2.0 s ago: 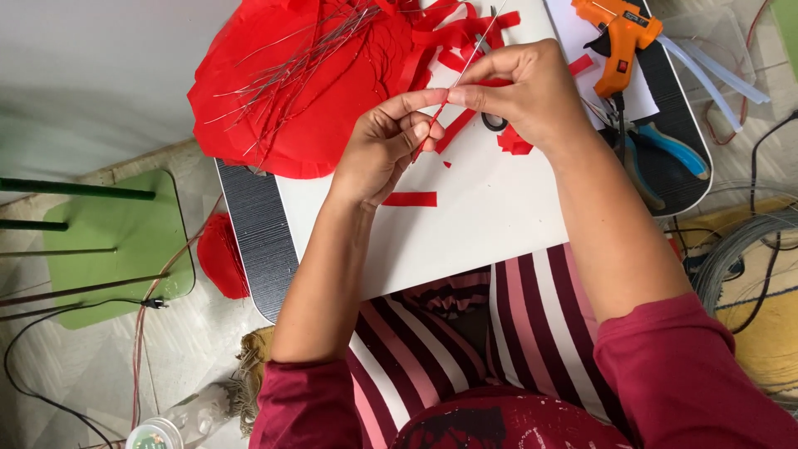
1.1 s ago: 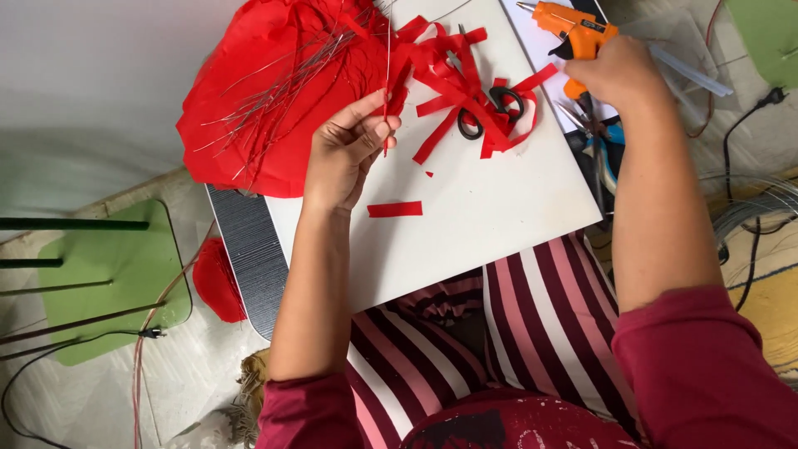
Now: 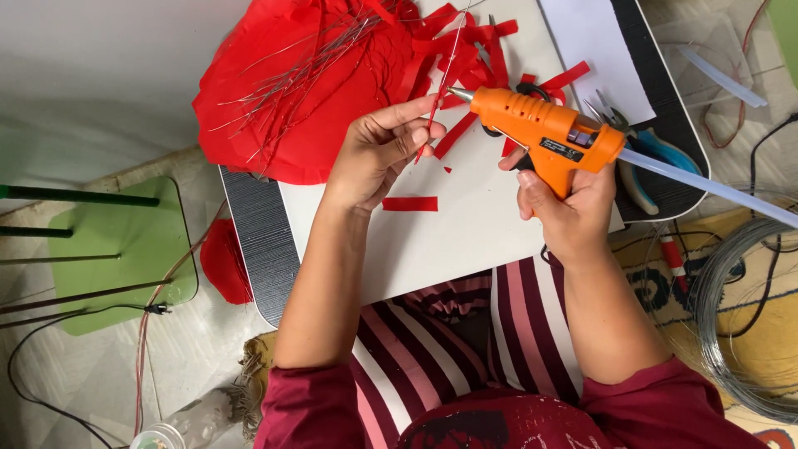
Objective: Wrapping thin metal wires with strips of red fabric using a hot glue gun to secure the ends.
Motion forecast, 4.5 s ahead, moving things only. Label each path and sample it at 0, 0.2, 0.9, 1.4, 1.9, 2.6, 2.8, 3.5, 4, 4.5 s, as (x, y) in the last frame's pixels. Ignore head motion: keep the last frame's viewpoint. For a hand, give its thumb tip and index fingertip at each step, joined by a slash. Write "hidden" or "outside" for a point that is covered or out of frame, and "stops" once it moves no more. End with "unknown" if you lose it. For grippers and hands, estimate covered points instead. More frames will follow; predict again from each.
thin metal wire partly wrapped in red: (441, 85) (442, 87) (442, 88) (448, 94) (450, 92) (452, 94) stops
orange hot glue gun: (546, 132) (543, 133) (543, 140) (556, 127) (556, 125) (563, 125) (564, 123) (565, 128) (558, 134) (574, 115)
long red fabric strip: (451, 69) (452, 69) (452, 72) (460, 77) stops
left hand: (428, 133)/(434, 101) (429, 135)/(435, 102) (429, 140)/(432, 99) (430, 144)/(439, 109) (430, 145)/(439, 110) (432, 147)/(441, 113) stops
right hand: (516, 167)/(535, 139) (519, 171)/(545, 135) (524, 175)/(561, 119) (534, 165)/(578, 109) (537, 164)/(583, 107) (541, 164)/(587, 104) (541, 163)/(590, 102) (541, 170)/(589, 105) (541, 172)/(583, 109) (548, 154)/(552, 111)

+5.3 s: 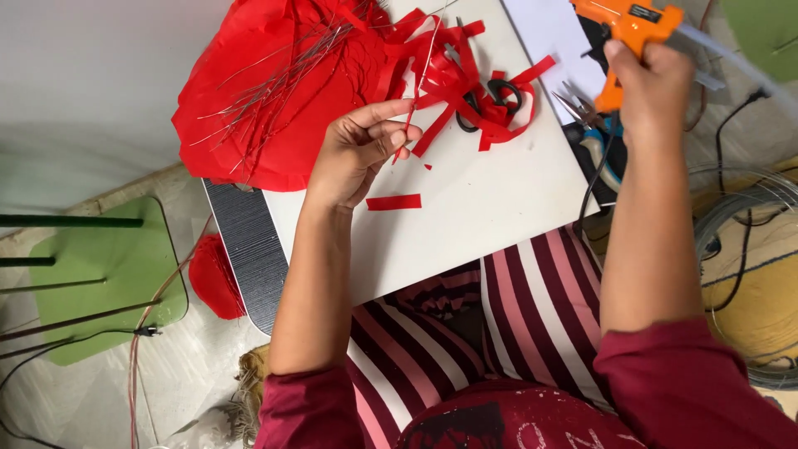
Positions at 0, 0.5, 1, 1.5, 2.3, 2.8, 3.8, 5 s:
thin metal wire partly wrapped in red: (416, 94) (419, 82) (434, 86) (420, 98) (450, 100) (448, 106) (441, 105) (421, 120)
orange hot glue gun: (630, 27) (578, 20) (563, 12) (580, 29) stops
long red fabric strip: (430, 81) (432, 77) (443, 83) (452, 91) (469, 91) (468, 91) (476, 90) (431, 103)
left hand: (405, 139)/(410, 104) (404, 138)/(410, 104) (410, 147)/(420, 114) (402, 148)/(414, 110) (421, 146)/(414, 127) (422, 144)/(430, 138) (413, 135)/(411, 126) (412, 140)/(413, 111)
right hand: (614, 46)/(625, 73) (581, 29)/(601, 63) (563, 34)/outside (456, 100)/(462, 61) (451, 90)/(479, 83) (446, 95)/(472, 90) (443, 94)/(472, 88) (421, 108)/(421, 114)

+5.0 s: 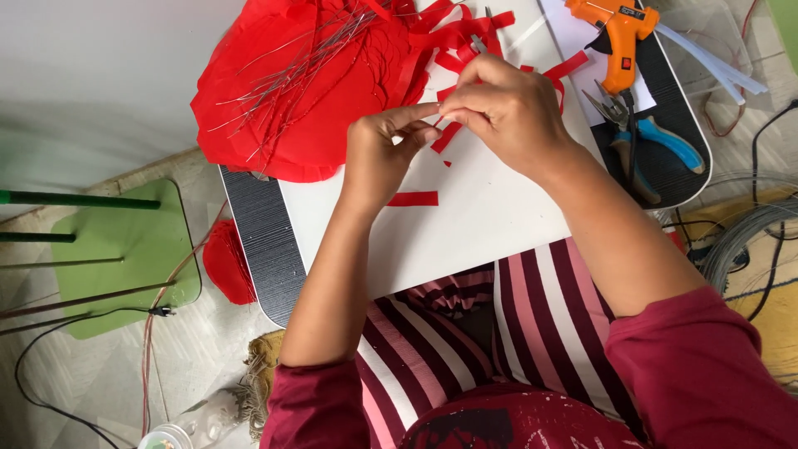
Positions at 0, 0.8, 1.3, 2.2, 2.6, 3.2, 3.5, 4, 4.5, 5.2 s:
thin metal wire partly wrapped in red: (446, 115) (462, 89) (470, 84) (381, 73) (347, 73) (383, 76) (375, 75) (371, 74) (389, 75) (405, 81)
orange hot glue gun: (620, 25) (620, 25) (620, 25) (620, 25) (620, 25) (620, 25) (620, 25) (620, 25) (620, 25) (696, 15)
black-handled scissors: (490, 69) (490, 69) (490, 69) (490, 69) (490, 69) (507, 77) (552, 41) (643, 65) (559, 166) (556, 169)
long red fabric strip: (459, 97) (472, 101) (485, 93) (392, 59) (365, 65) (400, 82) (392, 82) (387, 80) (405, 83) (418, 89)
tangle of red fabric strips: (468, 47) (468, 47) (468, 47) (468, 47) (468, 47) (468, 47) (505, 56) (524, 72) (524, 72) (542, 71)
left hand: (436, 135)/(439, 106) (432, 133)/(442, 112) (438, 123)/(448, 104) (380, 123)/(371, 75) (354, 101)/(343, 58) (384, 128)/(379, 89) (377, 130)/(374, 90) (373, 126)/(369, 86) (385, 124)/(385, 92) (398, 136)/(398, 98)
right hand: (448, 103)/(448, 109) (465, 102)/(443, 74) (458, 102)/(461, 107) (485, 61)/(483, 87) (556, 71)/(556, 73) (504, 85)/(521, 71) (534, 40)/(545, 42) (643, 53)/(661, 49) (572, 169)/(573, 150) (662, 31)/(670, 11)

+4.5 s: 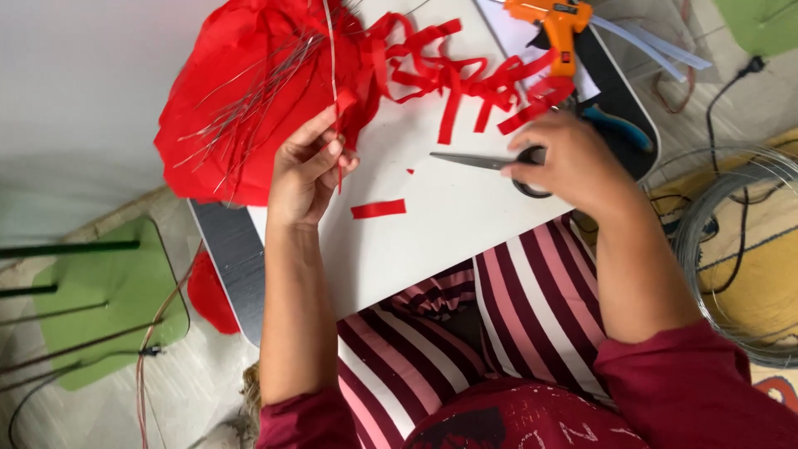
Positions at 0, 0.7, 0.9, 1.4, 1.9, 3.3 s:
thin metal wire partly wrapped in red: (335, 97) (350, 101) (349, 104) (354, 110) (363, 116) (370, 115)
orange hot glue gun: (557, 20) (610, 11) (612, 23) (438, 152) (432, 159) (441, 152)
long red fabric strip: (352, 102) (364, 108) stops
tangle of red fabric strips: (468, 79) (482, 77) (467, 80) (448, 88) stops
left hand: (338, 144)/(335, 113) (350, 154)/(346, 118) (351, 156)/(346, 118) (353, 153)/(352, 119) (354, 154)/(350, 132) (361, 161)/(357, 142)
right hand: (520, 166)/(518, 147) (584, 28)/(588, 10) (555, 71)/(554, 23) (443, 186)/(435, 159) (440, 189)/(435, 178) (447, 183)/(444, 182)

